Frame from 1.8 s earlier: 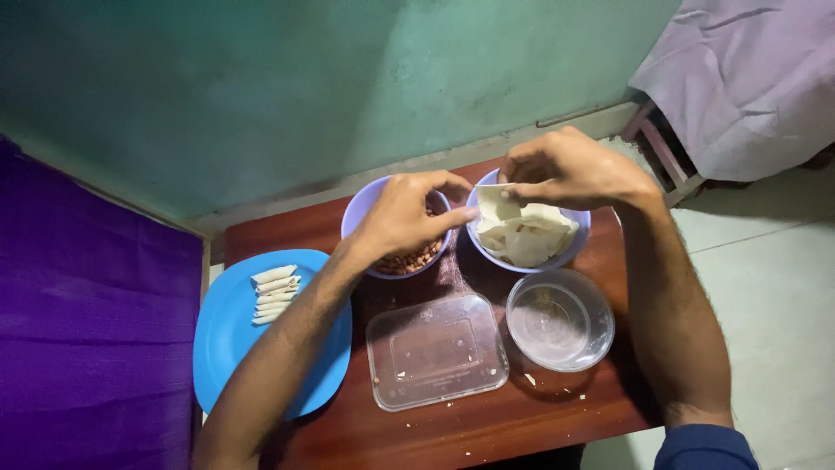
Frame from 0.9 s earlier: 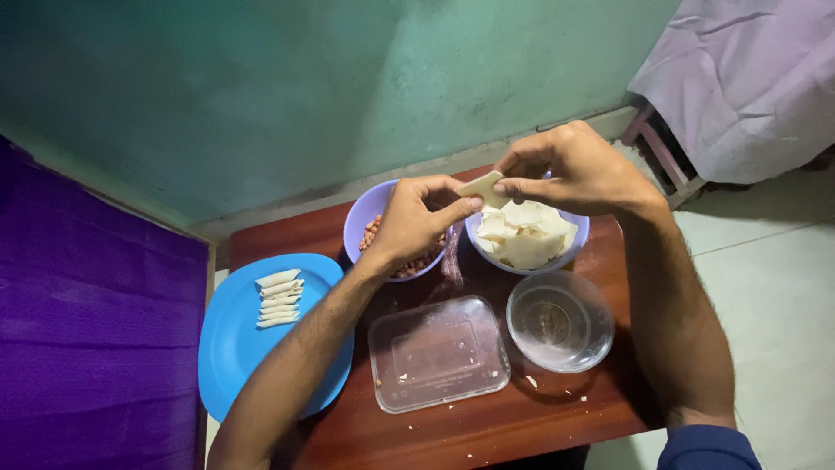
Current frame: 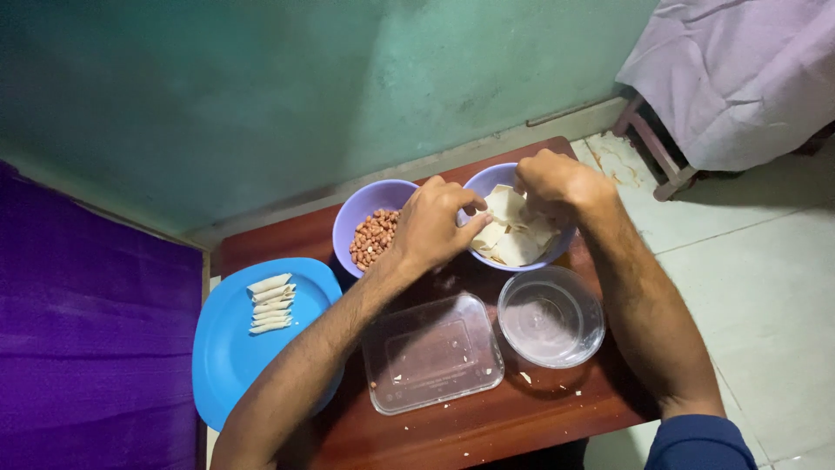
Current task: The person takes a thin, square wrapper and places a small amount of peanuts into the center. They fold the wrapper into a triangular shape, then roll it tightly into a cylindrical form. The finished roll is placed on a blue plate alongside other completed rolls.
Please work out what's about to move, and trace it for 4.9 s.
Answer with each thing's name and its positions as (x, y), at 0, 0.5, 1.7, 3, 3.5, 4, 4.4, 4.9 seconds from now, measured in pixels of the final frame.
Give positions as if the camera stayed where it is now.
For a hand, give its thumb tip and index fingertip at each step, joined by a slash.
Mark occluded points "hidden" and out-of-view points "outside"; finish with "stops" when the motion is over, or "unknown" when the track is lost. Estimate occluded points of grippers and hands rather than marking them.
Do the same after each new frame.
thin pale square wrapper: hidden hidden hidden hidden (497, 183) (421, 236) (390, 289) (365, 301)
left hand: (484, 218)/(481, 210) (508, 237)/(517, 208) (489, 219)/(490, 219) (488, 229)/(482, 215) (475, 204)/(471, 201) (419, 249)/(423, 228) (386, 270)/(397, 264) (362, 287)/(362, 272)
right hand: (532, 216)/(525, 204) (531, 190)/(516, 185) (516, 202)/(527, 182) (528, 202)/(523, 190) (509, 182)/(499, 182) (439, 240)/(425, 238) (424, 281)/(408, 296) (387, 306)/(367, 301)

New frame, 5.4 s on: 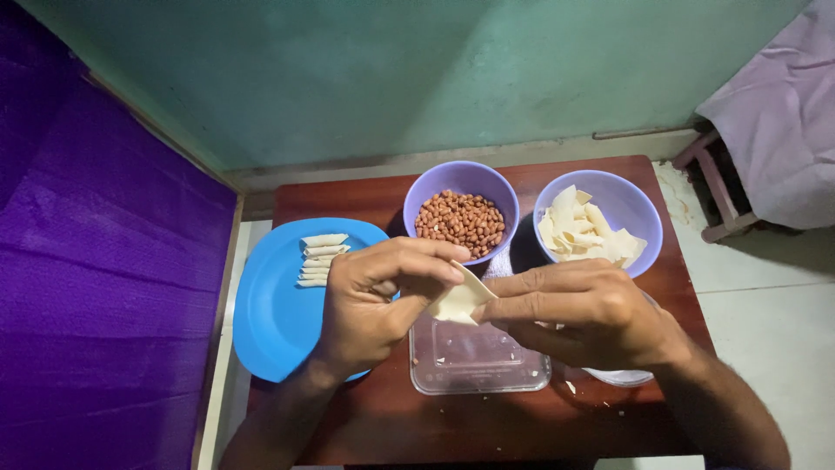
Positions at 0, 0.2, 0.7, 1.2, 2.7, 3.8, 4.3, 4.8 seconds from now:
thin pale square wrapper: (462, 299) (469, 297) (488, 307) (490, 290) (494, 276) (488, 283) (492, 288) (479, 278)
left hand: (456, 279)/(456, 277) (465, 294)/(453, 223) (462, 300)/(463, 256) (465, 293)/(468, 258) (453, 261)/(452, 226) (466, 271)/(455, 284) (483, 285)/(478, 296) (465, 273)/(466, 276)
right hand: (503, 314)/(482, 317) (511, 320)/(491, 316) (504, 310)/(495, 257) (510, 279)/(490, 276) (511, 265)/(500, 258) (506, 273)/(490, 265) (502, 263)/(483, 266) (496, 280)/(484, 261)

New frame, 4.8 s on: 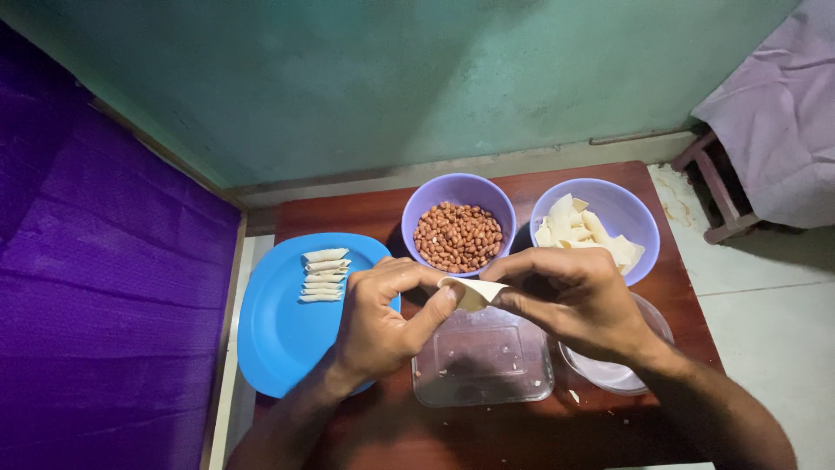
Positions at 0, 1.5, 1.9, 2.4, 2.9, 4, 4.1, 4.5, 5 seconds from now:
thin pale square wrapper: (472, 292) (479, 325) (440, 292) (476, 287) (471, 304) (466, 308) (466, 307) (461, 309) (478, 283)
left hand: (458, 288)/(459, 291) (445, 305)/(469, 307) (432, 285)/(436, 282) (455, 281)/(456, 316) (464, 288)/(461, 312) (451, 272)/(452, 282) (449, 270)/(451, 278) (454, 275)/(457, 281) (472, 302)/(463, 296)
right hand: (489, 294)/(476, 276) (505, 317)/(480, 294) (509, 275)/(512, 267) (479, 305)/(471, 297) (475, 318)/(466, 315) (486, 326)/(474, 333) (487, 330)/(480, 332) (487, 306)/(475, 306) (495, 291)/(493, 292)

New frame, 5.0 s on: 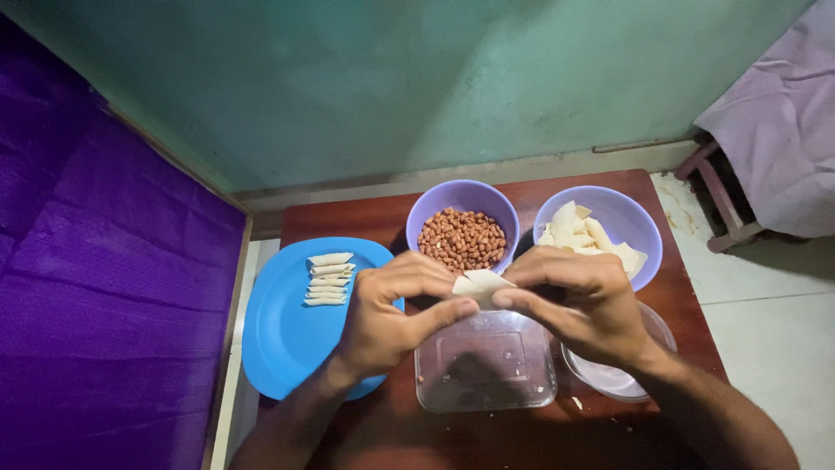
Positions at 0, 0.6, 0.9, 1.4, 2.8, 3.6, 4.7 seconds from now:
thin pale square wrapper: (481, 287) (489, 286) (486, 281) (480, 285) (478, 334) (474, 351) (463, 355)
left hand: (475, 306)/(466, 300) (469, 286)/(477, 294) (479, 299)/(473, 284) (475, 285)/(467, 284) (466, 349)/(459, 338) (464, 381)/(452, 354) (449, 290)/(445, 280)
right hand: (498, 295)/(496, 296) (490, 306)/(488, 283) (487, 292)/(480, 297) (489, 300)/(487, 308) (504, 335)/(508, 340) (535, 324)/(538, 334) (519, 291)/(510, 279)

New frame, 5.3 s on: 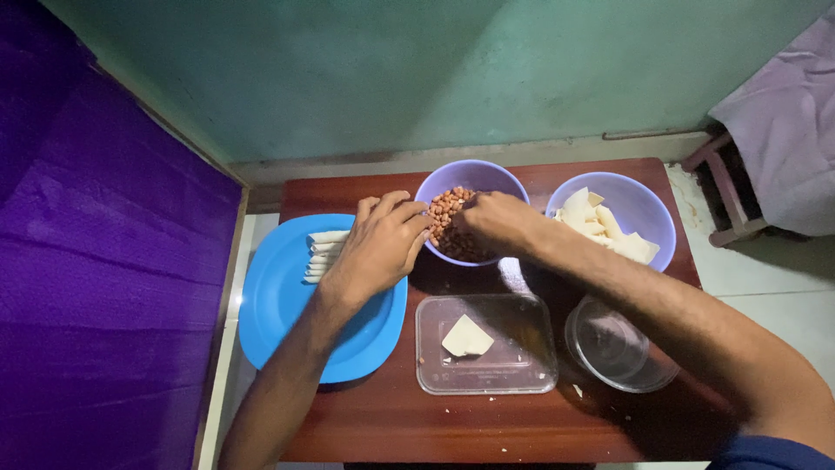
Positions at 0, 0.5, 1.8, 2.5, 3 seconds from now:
left hand: (427, 235)/(429, 227) (440, 247)/(439, 232) (491, 200)/(481, 200) (468, 338)/(467, 327) (462, 357)/(458, 356)
right hand: (472, 234)/(473, 229) (489, 207)/(487, 203) (552, 231)/(540, 214) (535, 296)/(521, 293) (486, 349)/(477, 345)

